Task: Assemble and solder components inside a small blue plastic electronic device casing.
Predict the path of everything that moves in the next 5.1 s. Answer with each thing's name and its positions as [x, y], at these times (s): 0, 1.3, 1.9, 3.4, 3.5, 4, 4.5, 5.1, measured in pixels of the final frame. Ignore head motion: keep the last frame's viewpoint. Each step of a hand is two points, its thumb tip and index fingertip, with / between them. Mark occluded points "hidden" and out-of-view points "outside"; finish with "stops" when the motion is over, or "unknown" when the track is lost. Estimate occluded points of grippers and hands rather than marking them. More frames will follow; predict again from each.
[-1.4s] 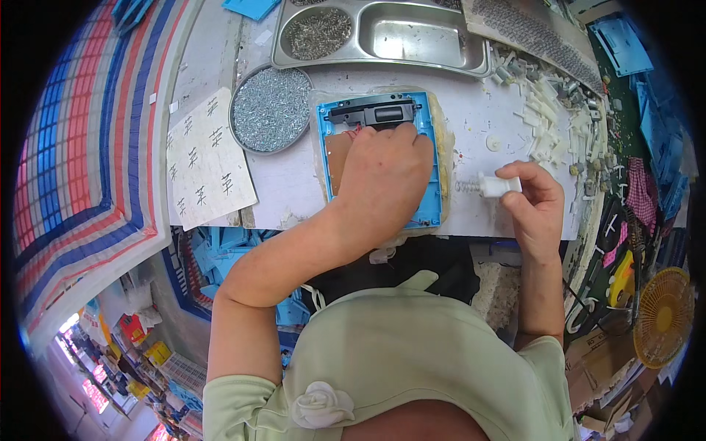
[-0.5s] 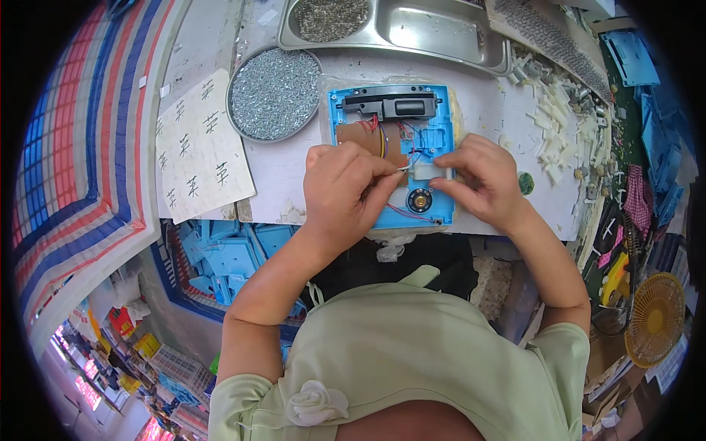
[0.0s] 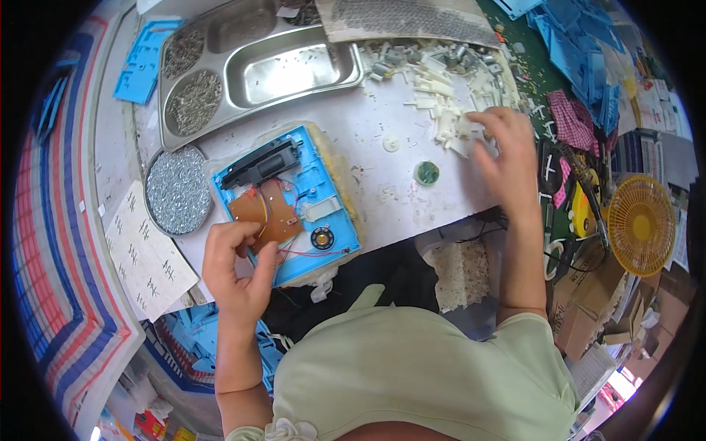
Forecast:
small metal solenoid: hidden [482, 174] [439, 170] [370, 241] [368, 243] [358, 248] [381, 165] [318, 174]
brown circuit board with wires: [265, 214] [255, 217] [255, 217] [255, 217] [255, 217] [255, 217] [284, 228] [256, 213]
left hand: [271, 243]/[256, 228] [370, 35]/[356, 31] [404, 143]/[410, 132] [345, 247]/[342, 240] [346, 253]/[339, 243] [341, 257]/[336, 251] [288, 202]/[298, 186] [293, 240]/[294, 219]
right hand: [474, 140]/[468, 119] [483, 190]/[481, 157] [446, 184]/[436, 157] [367, 253]/[358, 206] [368, 253]/[361, 223] [368, 254]/[361, 245] [383, 182]/[380, 157] [330, 182]/[322, 160]

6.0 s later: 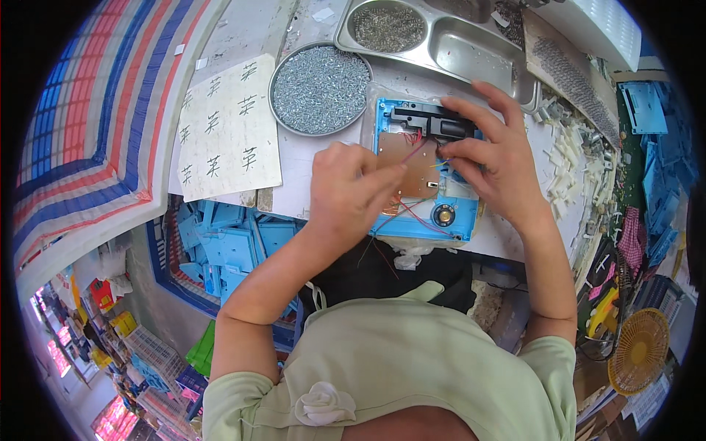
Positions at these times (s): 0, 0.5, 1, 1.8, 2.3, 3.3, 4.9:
black soldering iron: hidden hidden hidden hidden [608, 332] [513, 153] [517, 245]
brown circuit board with wires: [409, 165] [399, 145] stops
left hand: [390, 185]/[400, 169] [453, 179]/[472, 149] [455, 156]/[467, 149] [454, 157]/[463, 149] [445, 164]/[448, 159] [448, 161]/[448, 159] [453, 170]/[459, 160]
right hand: [456, 158]/[450, 148] [465, 157]/[470, 145] [473, 169]/[482, 159] [600, 295]/[601, 289] [611, 356]/[619, 343] [465, 171]/[510, 132] [496, 236]/[516, 223]

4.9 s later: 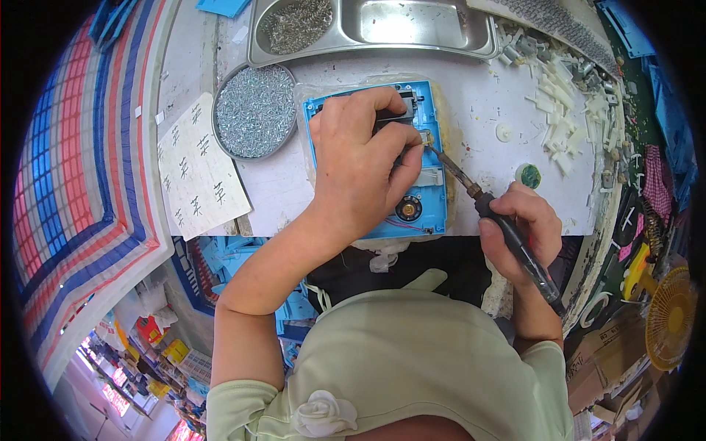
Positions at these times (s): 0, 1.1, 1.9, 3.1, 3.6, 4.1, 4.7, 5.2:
black soldering iron: [504, 226] [503, 231] [505, 216] [499, 216] [529, 208] [536, 210] [414, 107] [420, 102]
left hand: [410, 152]/[411, 140] [410, 152]/[412, 141] [410, 146]/[410, 137] [410, 145]/[409, 137] [302, 168]/[295, 140] [372, 177]/[384, 166] [376, 136]/[374, 128] [376, 136]/[370, 133]
right hand: [477, 219]/[496, 200] [477, 222]/[494, 211] [479, 208]/[497, 194] [474, 207]/[490, 196] [510, 201]/[530, 188] [518, 204]/[539, 191] [388, 140]/[381, 77] [393, 126]/[392, 69]

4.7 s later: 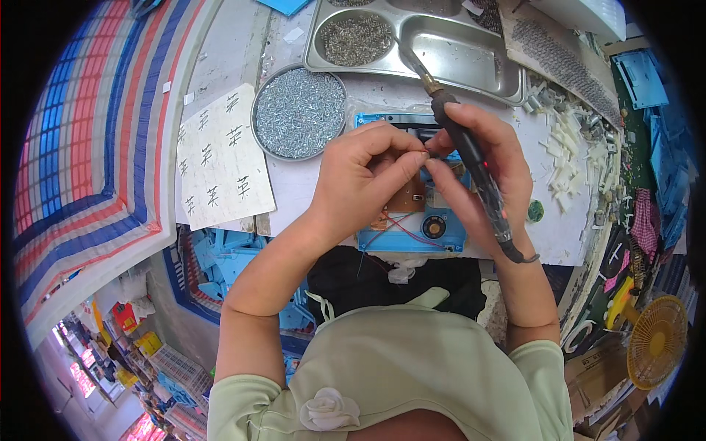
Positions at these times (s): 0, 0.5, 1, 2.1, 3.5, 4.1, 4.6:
black soldering iron: [462, 140] [465, 136] [520, 225] [483, 229] [485, 224] [488, 221] [494, 231]
left hand: [419, 158]/[417, 151] [419, 158]/[413, 155] [411, 158]/[405, 159] [409, 158]/[404, 158] [408, 156]/[402, 152] stops
right hand: [432, 164]/[443, 110] [436, 152]/[450, 105] [496, 216]/[519, 202] [464, 224]/[463, 214] [468, 216]/[468, 205] [469, 214]/[473, 201] [473, 225]/[481, 213]

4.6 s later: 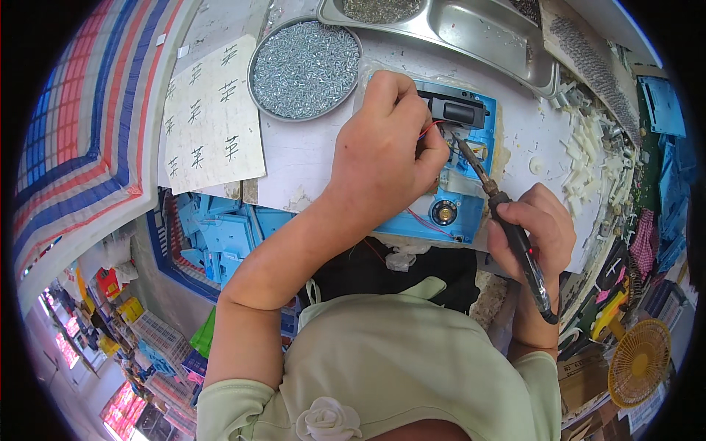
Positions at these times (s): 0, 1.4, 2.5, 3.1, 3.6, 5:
black soldering iron: [511, 227] [504, 163] [521, 268] [539, 274] [527, 269] [526, 263]
left hand: [429, 132]/[421, 122] [448, 174]/[446, 164] [433, 198]/[443, 192] [429, 199]/[441, 192] [429, 203]/[438, 196] [427, 209]/[436, 202]
right hand: [488, 216]/[502, 206] [473, 175]/[496, 134] [503, 264]/[505, 249] [525, 275]/[531, 260] [511, 269]/[515, 252] [508, 259]/[512, 244]

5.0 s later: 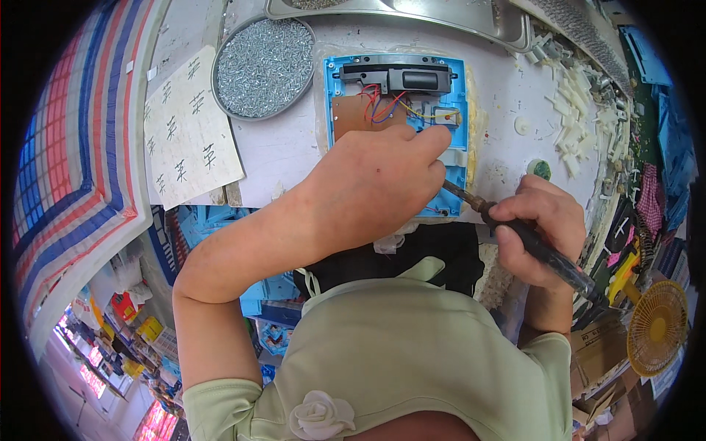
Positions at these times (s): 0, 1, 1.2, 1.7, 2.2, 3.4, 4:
black soldering iron: [521, 232] [637, 299] hidden hidden hidden hidden hidden
brown circuit board with wires: [363, 116] [363, 116] [364, 129] [384, 127] hidden hidden [383, 158]
left hand: [407, 186]/[416, 177] [380, 179]/[406, 160] [361, 168]/[378, 148] [398, 150]/[418, 137] [420, 143]/[435, 120] [420, 113]/[430, 98] [438, 104]/[463, 84]
right hand: [501, 230]/[502, 213] [646, 275]/[647, 271] [619, 273]/[621, 253] [450, 116]/[472, 119] [458, 118]/[472, 120] unknown

